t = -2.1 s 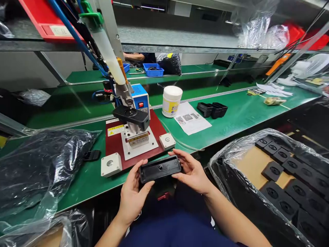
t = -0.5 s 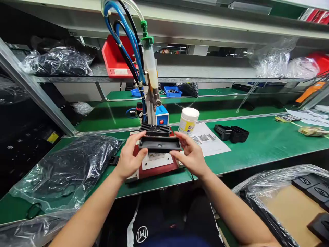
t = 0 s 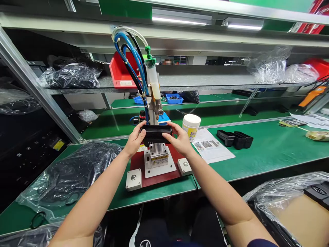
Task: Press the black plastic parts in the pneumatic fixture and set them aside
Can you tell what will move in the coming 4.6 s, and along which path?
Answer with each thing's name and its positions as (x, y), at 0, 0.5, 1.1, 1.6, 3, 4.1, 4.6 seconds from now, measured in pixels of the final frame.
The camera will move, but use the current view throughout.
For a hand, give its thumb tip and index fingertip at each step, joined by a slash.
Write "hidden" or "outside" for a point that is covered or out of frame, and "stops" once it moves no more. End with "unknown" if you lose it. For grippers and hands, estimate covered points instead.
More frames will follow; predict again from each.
black plastic housing: (157, 133) (158, 135) (156, 135) (155, 135) (156, 133) (251, 164) (213, 172)
left hand: (144, 130)/(145, 123) (146, 130)/(149, 126) (144, 132)/(148, 128) (143, 132)/(148, 128) (139, 128)/(147, 128) (206, 193)/(203, 180) (220, 173)/(207, 166)
right hand: (163, 135)/(166, 124) (164, 138)/(165, 128) (168, 134)/(165, 136) (168, 135)/(165, 136) (163, 135)/(166, 123) (263, 172)/(260, 162) (218, 191)/(224, 169)

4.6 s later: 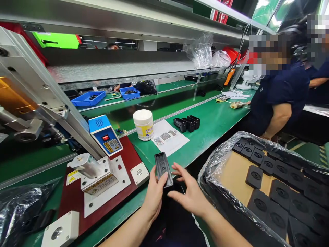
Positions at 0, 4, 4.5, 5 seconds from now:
black plastic housing: (163, 169) (154, 108) stops
right hand: (169, 189)/(173, 162) (109, 111)/(111, 106) (187, 123)/(189, 120) (184, 125)/(188, 124)

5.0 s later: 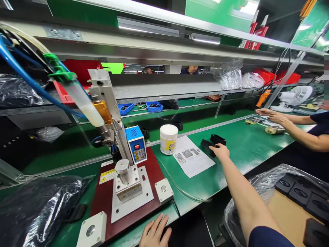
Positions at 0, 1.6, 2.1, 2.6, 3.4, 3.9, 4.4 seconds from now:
black plastic housing: (208, 147) hidden hidden (97, 144) stops
black plastic housing: (218, 141) (218, 141) (218, 141) (186, 184) (60, 147) (51, 151) (43, 155)
right hand: (210, 146)/(214, 146) (209, 183)/(210, 178) (213, 142)/(219, 145) (181, 203)/(199, 183) (126, 221)/(118, 218) unknown

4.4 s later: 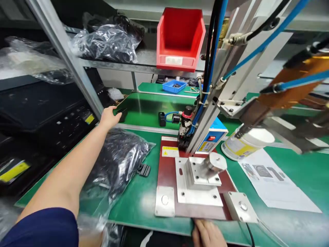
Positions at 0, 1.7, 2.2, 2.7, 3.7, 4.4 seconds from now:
black plastic housing: (121, 113) hidden (130, 116) stops
ribbed black plastic plate: hidden hidden hidden hidden (232, 173) (237, 179)
left hand: (120, 115)/(116, 109) outside outside unknown

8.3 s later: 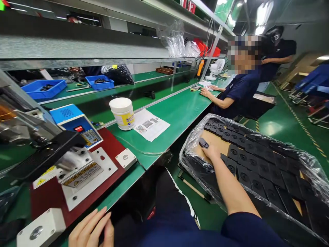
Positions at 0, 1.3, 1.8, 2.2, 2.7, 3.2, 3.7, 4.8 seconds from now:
black plastic housing: (204, 143) (93, 202) (100, 201) (102, 202) (106, 201) (106, 200) (93, 207) (48, 146)
right hand: (204, 147)/(208, 145) (103, 214)/(104, 177) (100, 212)/(97, 189) (103, 207)/(100, 192) (108, 200)/(105, 192) (110, 195)/(106, 181) (99, 200)/(87, 179) (53, 147)/(47, 138)

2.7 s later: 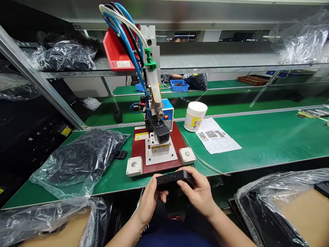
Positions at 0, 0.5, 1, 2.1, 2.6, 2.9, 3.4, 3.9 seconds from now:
black plastic housing: (174, 180) (173, 179) (170, 178) (159, 123) stops
left hand: (154, 177)/(165, 179) (155, 178)/(163, 180) (174, 186)/(174, 175) (145, 111)/(152, 113) (145, 113)/(153, 115) (145, 112)/(153, 114) (141, 111)/(150, 118) (140, 112)/(148, 117)
right hand: (179, 181)/(178, 173) (180, 178)/(180, 166) (176, 176)/(175, 156) (164, 125)/(162, 118) (165, 125)/(164, 124) (165, 126)/(164, 125) (165, 129)/(169, 120) (164, 127)/(169, 116)

